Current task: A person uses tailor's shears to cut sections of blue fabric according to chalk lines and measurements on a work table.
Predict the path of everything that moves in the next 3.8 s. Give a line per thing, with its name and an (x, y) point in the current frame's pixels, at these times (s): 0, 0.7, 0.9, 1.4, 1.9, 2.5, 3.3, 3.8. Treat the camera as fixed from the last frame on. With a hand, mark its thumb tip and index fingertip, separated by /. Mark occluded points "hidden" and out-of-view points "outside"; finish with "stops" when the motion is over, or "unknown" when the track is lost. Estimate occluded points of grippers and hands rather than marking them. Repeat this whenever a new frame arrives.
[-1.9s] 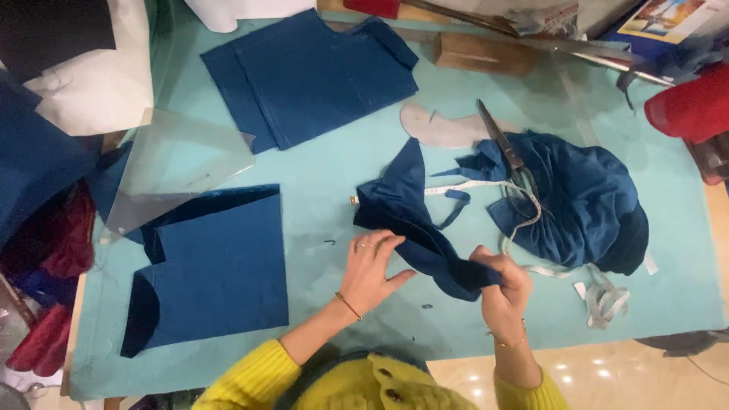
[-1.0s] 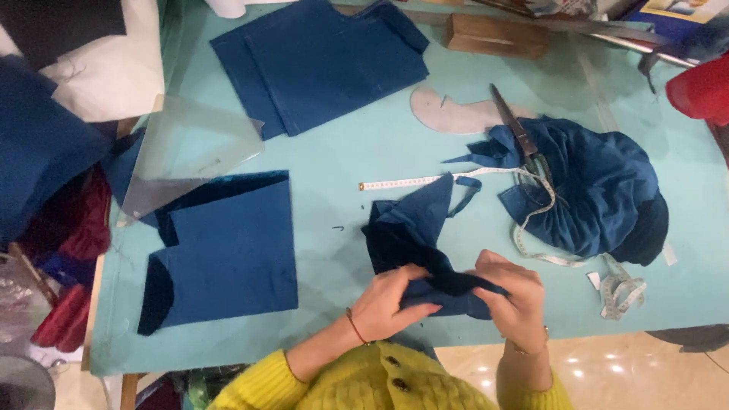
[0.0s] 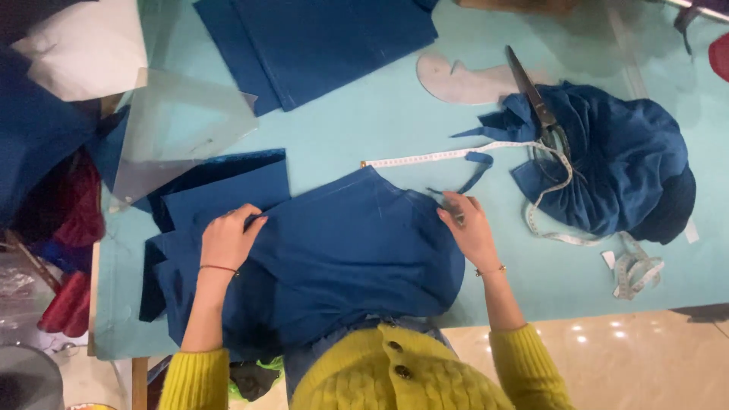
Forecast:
blue fabric sleeve piece: (325, 262) (317, 270) (309, 267) (300, 269) (299, 260) (303, 264) stops
tailor's shears: (542, 112) (542, 112) (542, 112) (542, 112) (542, 112) (542, 112) (536, 111) (572, 111)
left hand: (264, 220)/(260, 216) (327, 242)/(325, 225) (386, 284)/(389, 262) (404, 311)/(401, 303) (382, 325)/(388, 312) (401, 352)/(395, 350) (445, 365)/(448, 352) (423, 377)/(427, 367)
right hand: (439, 209)/(444, 194) (479, 222)/(479, 211) (476, 213)/(476, 201) (470, 234)/(482, 219) (476, 281)/(486, 266) (476, 305)/(480, 286) (563, 143)/(568, 136) (588, 152)/(608, 131)

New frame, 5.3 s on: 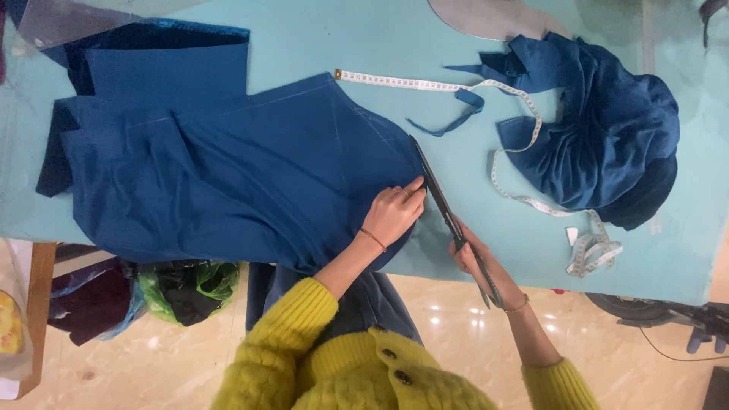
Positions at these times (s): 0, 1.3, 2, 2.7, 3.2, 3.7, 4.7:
tailor's shears: (449, 219) (463, 199) (466, 185) (462, 172) (456, 164) (449, 160) (456, 156)
right hand: (464, 240)/(448, 217) (471, 209)/(451, 191) (475, 196)/(454, 174) (469, 179)/(448, 161) (461, 173)/(444, 154) (447, 172)/(438, 149) (463, 170)/(450, 155)

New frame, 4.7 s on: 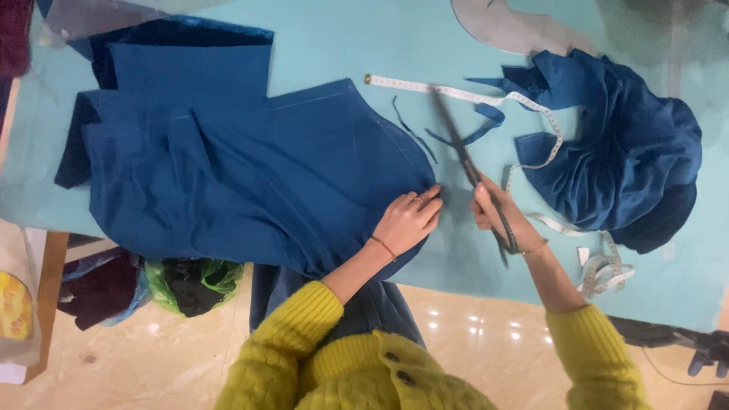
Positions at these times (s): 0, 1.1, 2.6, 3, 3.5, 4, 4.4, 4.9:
blue fabric sleeve piece: (264, 182) (294, 197) (291, 160) (296, 162) (279, 157) stops
tailor's shears: (470, 171) (436, 308) (384, 281) (410, 283) (402, 285) (397, 254) (465, 228) (416, 283)
left hand: (436, 208)/(437, 208) (380, 130)/(381, 123) (423, 120)/(416, 111) (422, 102)/(430, 91) (338, 61)/(316, 41) (379, 111)/(391, 96) (397, 74)/(393, 60) (396, 65)/(401, 47)
right hand: (476, 186)/(464, 168) (430, 330)/(428, 296) (372, 307)/(382, 276) (404, 292)/(396, 277) (393, 302)/(396, 273) (392, 270)/(398, 247) (479, 230)/(446, 241) (412, 302)/(397, 288)

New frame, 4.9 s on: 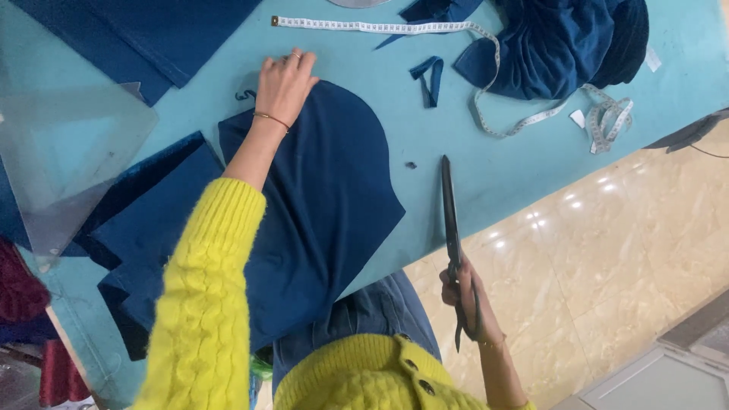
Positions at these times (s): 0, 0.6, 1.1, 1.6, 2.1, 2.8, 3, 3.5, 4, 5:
blue fabric sleeve piece: (279, 222) (270, 218) (264, 211) stops
tailor's shears: (453, 248) (428, 261) (406, 253) (400, 246) (399, 243) (400, 228) (403, 223) (406, 214) (411, 199) (416, 180)
left hand: (315, 79)/(309, 64) (397, 223)/(391, 210) (384, 213)/(387, 212) stops
right hand: (460, 266)/(441, 262) (441, 286)/(418, 252) (411, 275)/(399, 244) (397, 268)/(401, 241) (400, 267)/(397, 240) (400, 244)/(398, 227) (407, 236)/(403, 221) (406, 224)/(403, 209) (411, 208)/(411, 193) (417, 193)/(416, 181)

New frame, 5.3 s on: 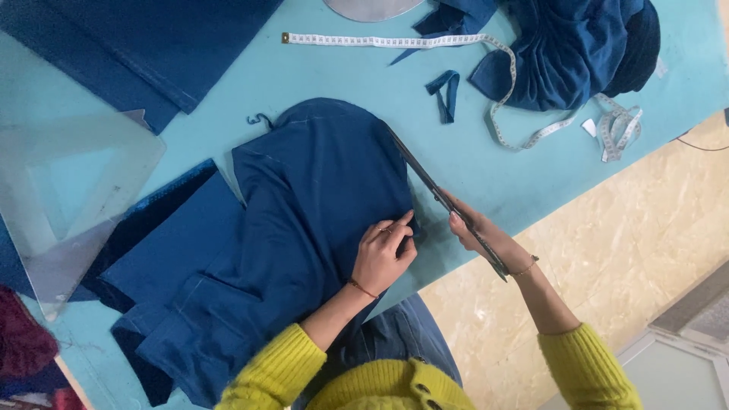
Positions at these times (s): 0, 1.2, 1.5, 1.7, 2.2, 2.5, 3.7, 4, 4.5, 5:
blue fabric sleeve piece: (285, 245) (285, 245) (285, 245) (285, 245) (285, 245) (285, 245) (285, 245) (285, 245) (302, 259) (314, 261)
tailor's shears: (445, 200) (447, 189) (451, 187) (444, 182) (442, 182) (444, 182) (443, 173) (480, 195) (598, 193) (695, 81)
left hand: (409, 237)/(411, 236) (407, 238)/(409, 238) (407, 238)/(409, 238) (407, 238)/(409, 237) (408, 238)/(410, 237) (407, 238)/(409, 236) (414, 240)/(415, 235) (416, 244)/(419, 225) (428, 241)/(426, 244) (429, 257)/(413, 239)
right hand: (446, 211)/(438, 194) (455, 198)/(444, 183) (458, 199)/(448, 182) (444, 191)/(437, 170) (434, 192)/(434, 167) (443, 190)/(436, 171) (446, 185)/(438, 165) (486, 215)/(475, 194) (597, 202)/(577, 199) (665, 87)/(687, 79)

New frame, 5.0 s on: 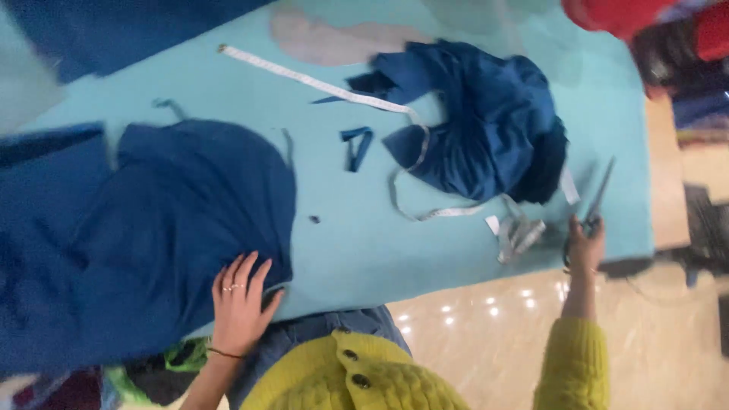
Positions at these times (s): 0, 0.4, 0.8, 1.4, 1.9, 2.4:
blue fabric sleeve piece: (148, 245) (136, 255) (126, 263) (242, 241) (271, 235) (259, 244)
tailor's shears: (592, 216) (587, 182) (571, 192) stops
left hand: (281, 288)/(269, 264) (244, 293)/(244, 283) (256, 299)/(259, 289) (128, 294)/(133, 263) (203, 276)/(215, 256) (204, 243)/(205, 231)
right hand: (573, 215)/(596, 215) (571, 192)/(594, 188) (498, 202)/(520, 174) (379, 245)/(371, 238) (349, 271)/(350, 264) (328, 243)/(325, 237)

